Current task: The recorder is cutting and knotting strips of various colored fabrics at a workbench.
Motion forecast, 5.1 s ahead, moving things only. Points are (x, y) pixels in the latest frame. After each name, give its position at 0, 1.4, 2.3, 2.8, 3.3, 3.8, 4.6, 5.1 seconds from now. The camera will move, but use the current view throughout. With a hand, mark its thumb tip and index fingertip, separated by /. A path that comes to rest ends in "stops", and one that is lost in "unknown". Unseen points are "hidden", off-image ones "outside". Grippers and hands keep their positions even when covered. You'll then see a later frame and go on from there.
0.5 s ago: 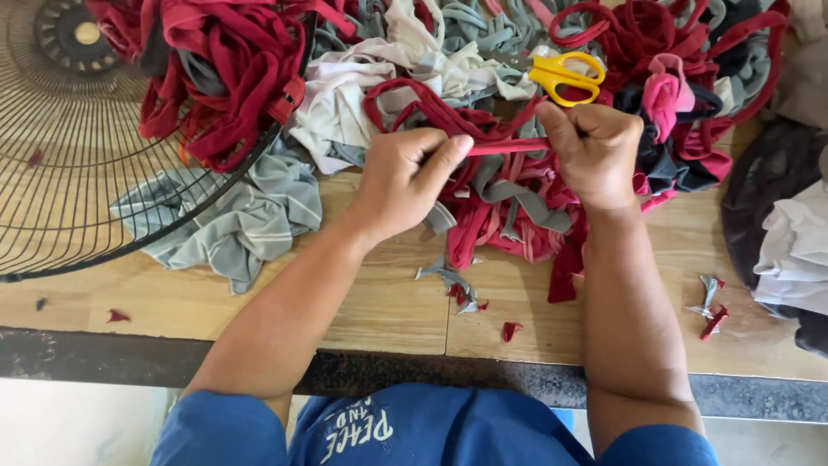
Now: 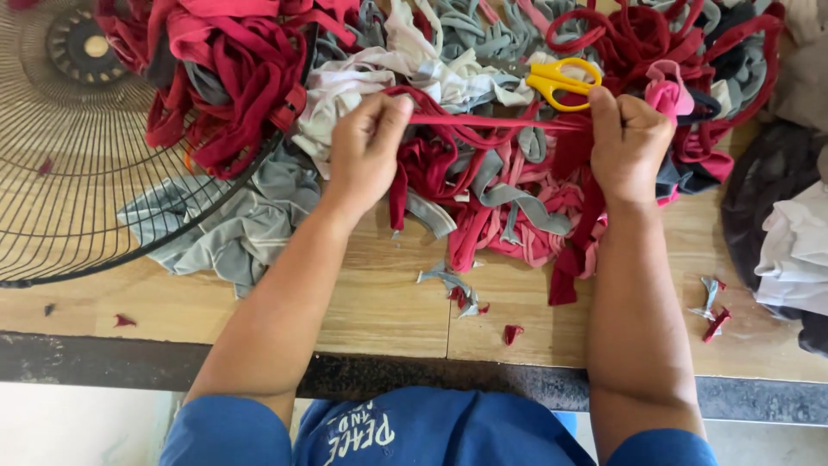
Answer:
narrow dark red fabric strip: (492, 122) (451, 123) (369, 133) (425, 165) stops
wide red fabric strip: (574, 246) hidden (569, 143) (516, 130) (457, 97) (485, 99) (491, 164) (503, 188)
left hand: (408, 105)/(404, 134) (433, 128)/(438, 144) (453, 191)/(456, 151) (496, 137)/(522, 125) (361, 65)/(361, 93) (342, 73)/(332, 65) (460, 123)/(446, 92) (516, 221)/(514, 181)
right hand: (601, 92)/(615, 140) (407, 183)/(441, 102) (599, 108)/(608, 108) (512, 133)/(504, 127) (512, 133)/(515, 115) (636, 148)/(628, 86) (507, 135)/(500, 137) (489, 137)/(488, 133)

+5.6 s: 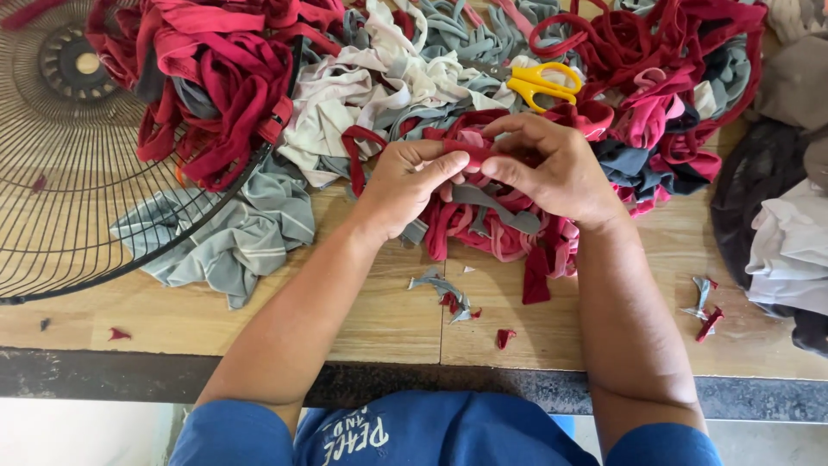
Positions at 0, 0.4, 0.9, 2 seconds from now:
wide red fabric strip: (471, 155) (468, 138) (463, 136) (464, 153)
left hand: (467, 157)/(473, 154) (458, 147)/(470, 140) (454, 146)/(452, 136) (450, 155)/(452, 138)
right hand: (484, 170)/(484, 135) (460, 151)/(474, 136) (470, 150)/(473, 141) (458, 165)/(458, 144)

